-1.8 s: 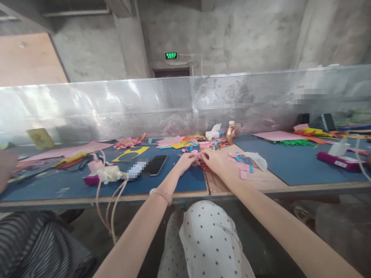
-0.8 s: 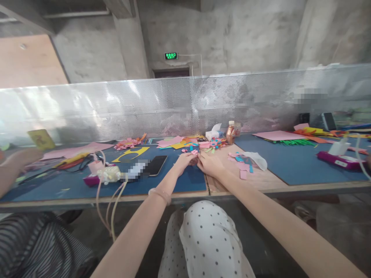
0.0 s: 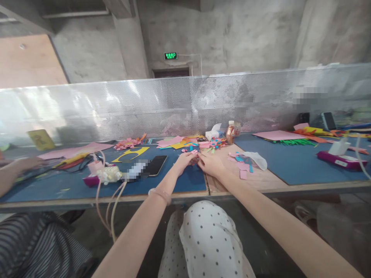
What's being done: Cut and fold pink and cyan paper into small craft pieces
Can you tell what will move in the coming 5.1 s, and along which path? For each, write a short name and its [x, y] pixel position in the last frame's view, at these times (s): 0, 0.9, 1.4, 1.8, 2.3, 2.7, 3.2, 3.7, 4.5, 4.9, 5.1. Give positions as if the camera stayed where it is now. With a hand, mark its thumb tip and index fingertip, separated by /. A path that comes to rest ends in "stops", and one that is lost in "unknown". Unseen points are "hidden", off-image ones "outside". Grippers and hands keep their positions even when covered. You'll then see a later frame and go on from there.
left hand: [197, 154]/[199, 155] [198, 155]/[200, 157] [201, 158]/[202, 161] [201, 157]/[202, 160] [202, 158]/[203, 162] [202, 158]/[203, 161] [198, 156]/[198, 154] [198, 155]/[199, 153] [199, 155]/[200, 151] unknown
right hand: [200, 160]/[197, 154] [202, 156]/[201, 155] [202, 157]/[204, 160] [202, 155]/[203, 158] [200, 156]/[202, 159] [202, 154]/[202, 157] [199, 163]/[191, 154] [200, 166]/[190, 155] [200, 165]/[190, 157] [200, 167]/[190, 160] [198, 167]/[189, 161]

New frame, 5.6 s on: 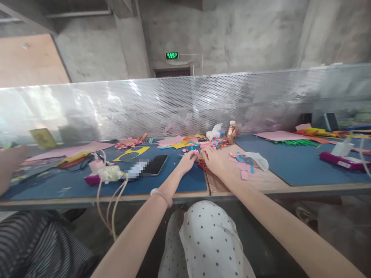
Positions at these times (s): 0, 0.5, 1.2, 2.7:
small folded pink paper piece: [196, 154] [198, 156] [198, 156] [185, 153]
red and yellow scissors: [206, 166] [206, 166] [206, 166] [222, 161]
left hand: [200, 155]/[201, 154] [202, 159]/[202, 160] [203, 158]/[202, 159] [186, 152]/[187, 152]
right hand: [203, 153]/[201, 154] [202, 155]/[203, 157] [201, 155]/[203, 157] [215, 155]/[217, 151]

